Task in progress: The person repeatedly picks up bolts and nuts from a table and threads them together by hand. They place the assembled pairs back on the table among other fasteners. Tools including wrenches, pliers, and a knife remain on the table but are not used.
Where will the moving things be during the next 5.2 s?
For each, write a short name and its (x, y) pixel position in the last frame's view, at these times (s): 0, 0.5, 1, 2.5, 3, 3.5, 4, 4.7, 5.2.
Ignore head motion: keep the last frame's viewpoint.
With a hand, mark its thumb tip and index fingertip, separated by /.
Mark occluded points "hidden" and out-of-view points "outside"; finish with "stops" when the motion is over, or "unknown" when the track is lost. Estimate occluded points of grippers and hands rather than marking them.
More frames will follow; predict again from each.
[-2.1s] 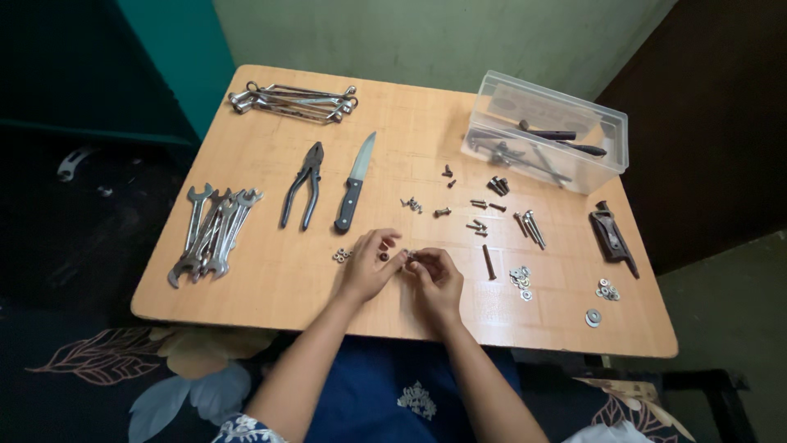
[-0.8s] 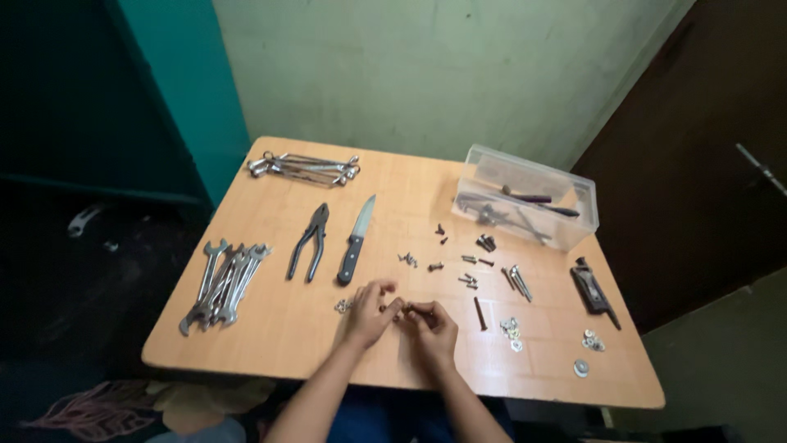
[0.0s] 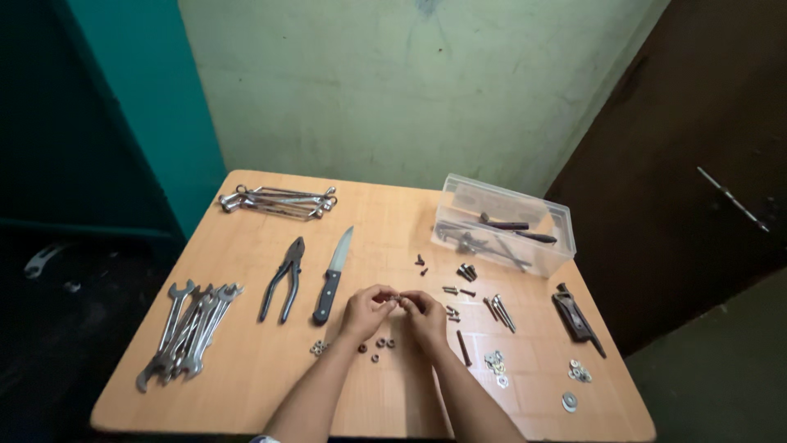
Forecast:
short dark bolt: (402, 299) (405, 290) (401, 291) (419, 276) (411, 270) stops
dull steel hex nut: (397, 299) (401, 289) (396, 291) (421, 276) (414, 270) stops
grey hex bolt: (464, 274) (464, 274) (464, 274) (464, 274) (464, 274) (442, 289) (419, 305) (410, 305) (409, 308)
silver hex nut: (391, 343) (391, 343) (391, 343) (391, 343) (391, 343) (391, 343) (395, 343) (401, 302) (402, 307)
left hand: (393, 304)/(393, 291) (395, 284)/(394, 286) (395, 290)/(388, 280) (392, 282)/(387, 277) (390, 284)/(386, 280) (390, 296)/(390, 291) (392, 351)/(393, 335) (399, 303)/(397, 297) (402, 312)/(400, 301)
right hand: (405, 300)/(403, 294) (407, 294)/(406, 286) (405, 297)/(404, 288) (426, 278)/(427, 272) (467, 272)/(466, 259) (467, 268)/(468, 264) (425, 313)/(426, 303) (414, 311)/(415, 301) (414, 314)/(415, 305)

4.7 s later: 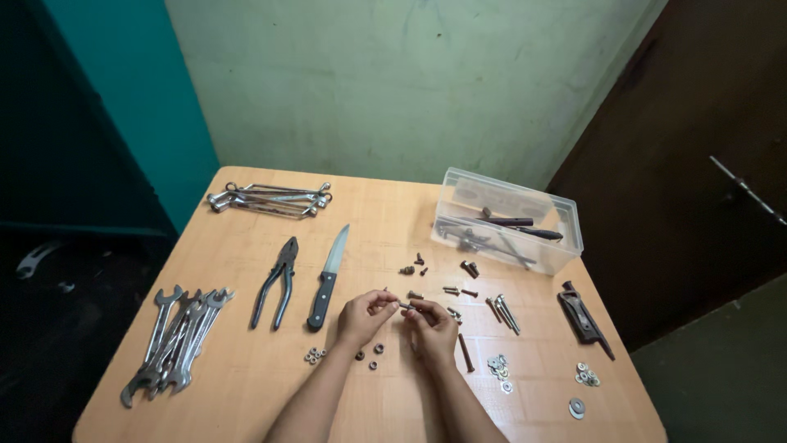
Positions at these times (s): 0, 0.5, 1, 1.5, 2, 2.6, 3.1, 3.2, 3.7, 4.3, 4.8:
silver hex nut: (379, 348) (379, 348) (379, 348) hidden hidden hidden hidden hidden hidden hidden (378, 317)
left hand: (396, 306)/(393, 299) (399, 315)/(397, 303) (379, 334)/(378, 321) (394, 305)/(388, 302) (401, 308)/(399, 300) (402, 308)/(398, 308) (400, 298)/(396, 315) (402, 296)/(394, 315) (406, 302)/(403, 310) (382, 333)/(386, 323) (387, 320)/(383, 314)

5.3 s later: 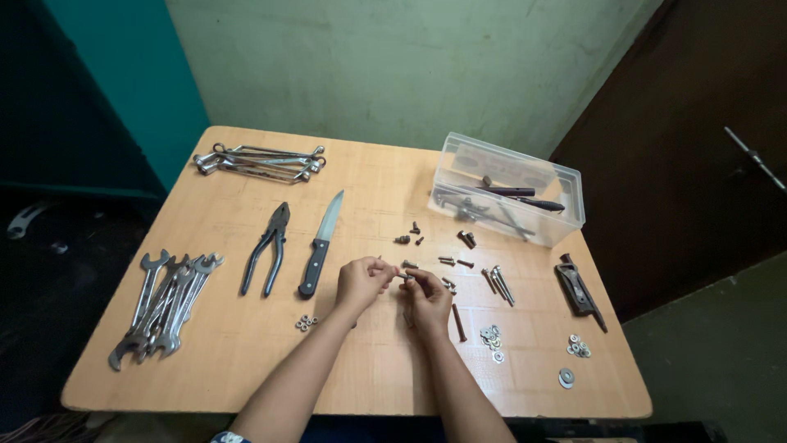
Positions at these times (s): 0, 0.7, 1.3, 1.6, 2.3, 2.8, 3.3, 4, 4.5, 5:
left hand: (395, 269)/(391, 272) (392, 277)/(394, 267) (399, 275)/(399, 262) (397, 269)/(391, 272) (397, 276)/(394, 272) (397, 271)/(393, 273) (392, 259)/(389, 272) (399, 273)/(392, 272) (398, 275)/(403, 265) (387, 265)/(386, 256)
right hand: (410, 282)/(408, 271) (410, 282)/(408, 273) (413, 279)/(410, 273) (413, 280)/(409, 273) (413, 281)/(410, 275) (415, 283)/(413, 276) (420, 276)/(418, 273) (405, 285)/(398, 283) (407, 282)/(408, 275) (407, 284)/(407, 281)

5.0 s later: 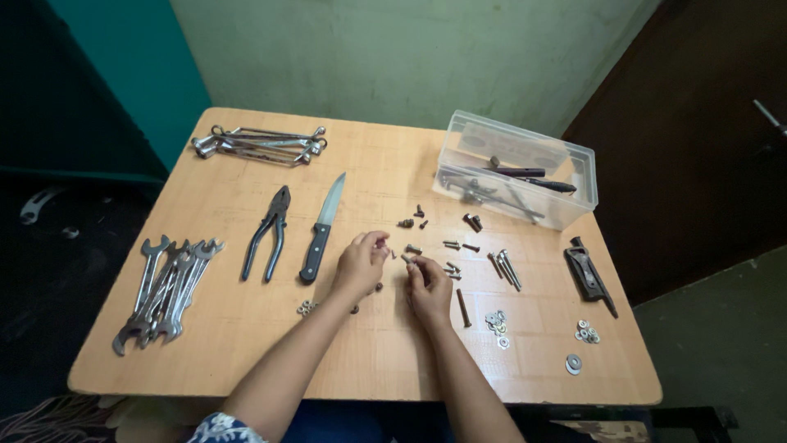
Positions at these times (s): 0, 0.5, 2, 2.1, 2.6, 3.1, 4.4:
dark rusty hex nut: (354, 309) (354, 309) (395, 261) (394, 261) (396, 257) (397, 253) (361, 266)
left hand: (389, 249)/(388, 239) (355, 268)/(362, 263) (395, 256)/(393, 260) (395, 259)/(395, 257) (396, 255)/(398, 250) (392, 250)/(393, 242) (362, 267)/(361, 261)

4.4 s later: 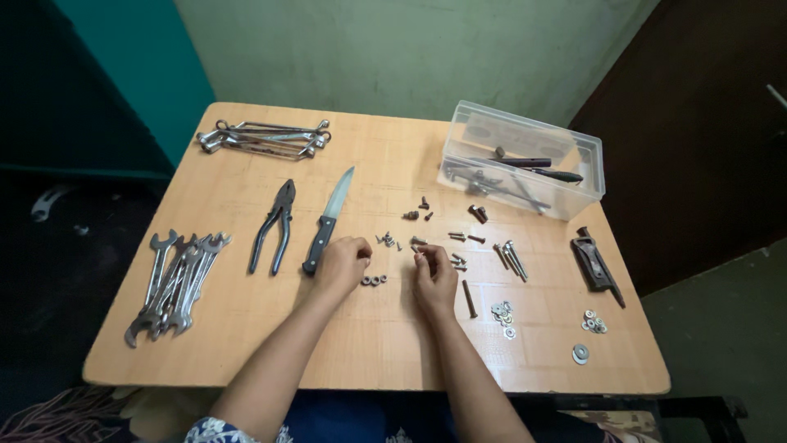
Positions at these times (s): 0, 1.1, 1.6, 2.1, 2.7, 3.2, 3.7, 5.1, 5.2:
grey hex bolt: (418, 249) (450, 221) stops
dark hex bolt: (476, 214) (473, 207) (478, 196) (412, 267) stops
silver hex nut: (382, 278) (382, 278) (382, 278) (399, 263) (401, 264) (400, 267) (400, 270) (393, 266) (399, 265)
left hand: (368, 259)/(367, 253) (384, 278)/(385, 268) (385, 284)/(381, 267) (396, 268)/(395, 260) (402, 263)/(396, 262) (398, 267)/(398, 263) (400, 269)/(397, 266) (393, 275)/(390, 263) (400, 270)/(398, 259)
right hand: (419, 254)/(420, 252) (467, 209)/(471, 201) (476, 202)/(477, 201) (415, 278)/(415, 265) (415, 275)/(413, 264) stops

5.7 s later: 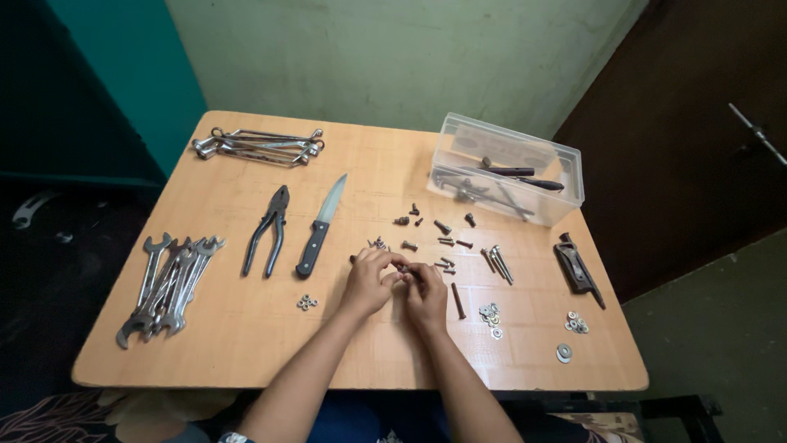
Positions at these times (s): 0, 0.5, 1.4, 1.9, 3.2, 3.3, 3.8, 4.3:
silver hex nut: (400, 268) (351, 265) (351, 274) stops
silver hex nut: hidden (361, 287) (398, 267) stops
left hand: (400, 274)/(401, 263) (353, 269)/(355, 258) (398, 267)/(395, 266) (398, 272)/(397, 265) (395, 275)/(396, 253) (393, 266)/(392, 253) (400, 266)/(402, 265) (396, 270)/(399, 262)

